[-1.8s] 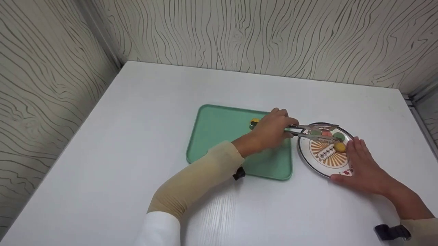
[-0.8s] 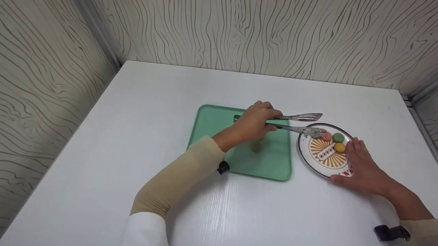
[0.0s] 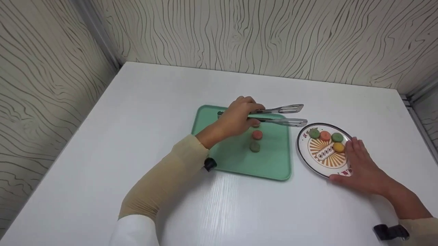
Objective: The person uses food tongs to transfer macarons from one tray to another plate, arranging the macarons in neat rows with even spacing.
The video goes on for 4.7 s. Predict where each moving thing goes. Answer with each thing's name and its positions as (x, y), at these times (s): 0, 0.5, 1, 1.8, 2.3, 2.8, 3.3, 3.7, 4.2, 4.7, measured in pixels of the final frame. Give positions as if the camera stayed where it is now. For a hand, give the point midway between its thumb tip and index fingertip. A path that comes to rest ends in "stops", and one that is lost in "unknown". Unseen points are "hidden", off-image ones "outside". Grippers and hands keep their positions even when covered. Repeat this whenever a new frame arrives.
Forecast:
metal food tongs: (264, 115) (253, 113) (244, 115) (232, 117) (230, 120) stops
left hand: (268, 122) (259, 121) (249, 122) (238, 123) (236, 125) stops

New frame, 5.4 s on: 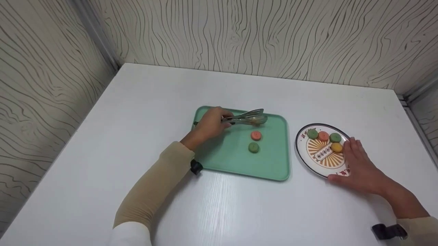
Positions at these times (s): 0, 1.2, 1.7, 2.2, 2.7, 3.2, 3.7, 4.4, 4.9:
metal food tongs: (231, 120) (246, 121) (253, 122) (266, 124) (281, 128) (290, 132) (297, 137) (299, 140) (300, 141)
yellow macaron: (255, 120) (272, 122) (280, 123) (293, 126) (310, 131) (319, 135) (325, 141) (324, 146) (324, 146)
left hand: (238, 126) (252, 128) (258, 128) (270, 131) (286, 136) (294, 140) (300, 143) (302, 146) (304, 147)

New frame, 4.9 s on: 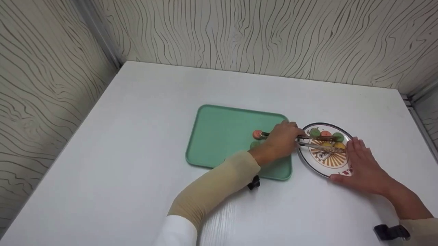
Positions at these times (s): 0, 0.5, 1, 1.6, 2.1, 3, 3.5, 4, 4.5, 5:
metal food tongs: (302, 140) (302, 139) (303, 139) (301, 136) (299, 131) (283, 125) (270, 125) (259, 123) (250, 124) (241, 124)
left hand: (306, 146) (305, 146) (306, 146) (306, 143) (303, 139) (287, 133) (274, 132) (265, 131) (255, 130) (247, 131)

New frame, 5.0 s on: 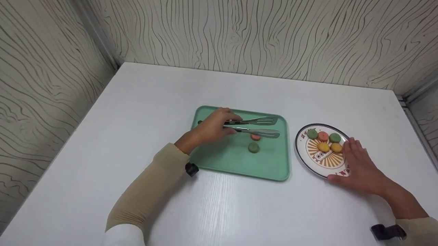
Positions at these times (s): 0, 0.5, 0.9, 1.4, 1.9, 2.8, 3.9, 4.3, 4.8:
metal food tongs: (239, 126) (233, 126) (231, 127) (230, 130) (231, 131) (230, 130) (237, 126) (246, 125) (255, 125)
pink macaron: (255, 136) (255, 136) (255, 136) (255, 136) (256, 133) (257, 131) (263, 128) (274, 128) (282, 129)
left hand: (245, 132) (240, 133) (238, 134) (238, 137) (238, 137) (237, 136) (243, 134) (253, 133) (261, 133)

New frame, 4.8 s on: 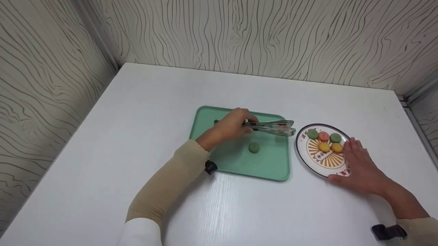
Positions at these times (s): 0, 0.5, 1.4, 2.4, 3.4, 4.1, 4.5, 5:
metal food tongs: (255, 125) (265, 127) (281, 134) (287, 138) stops
pink macaron: (283, 128) (293, 130) (310, 136) (313, 142) stops
left hand: (261, 133) (271, 135) (286, 141) (290, 144) (291, 145) (291, 145) (293, 145) (295, 144)

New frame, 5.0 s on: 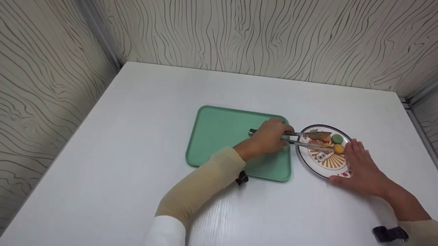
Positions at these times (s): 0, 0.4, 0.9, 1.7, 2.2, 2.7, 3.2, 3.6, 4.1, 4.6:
metal food tongs: (291, 137) (290, 136) (288, 135) (278, 133) (273, 132) (266, 132) (257, 132) (250, 133) (241, 136) (230, 138)
left hand: (296, 144) (296, 144) (294, 142) (284, 141) (279, 139) (272, 139) (263, 139) (256, 140) (246, 143) (236, 145)

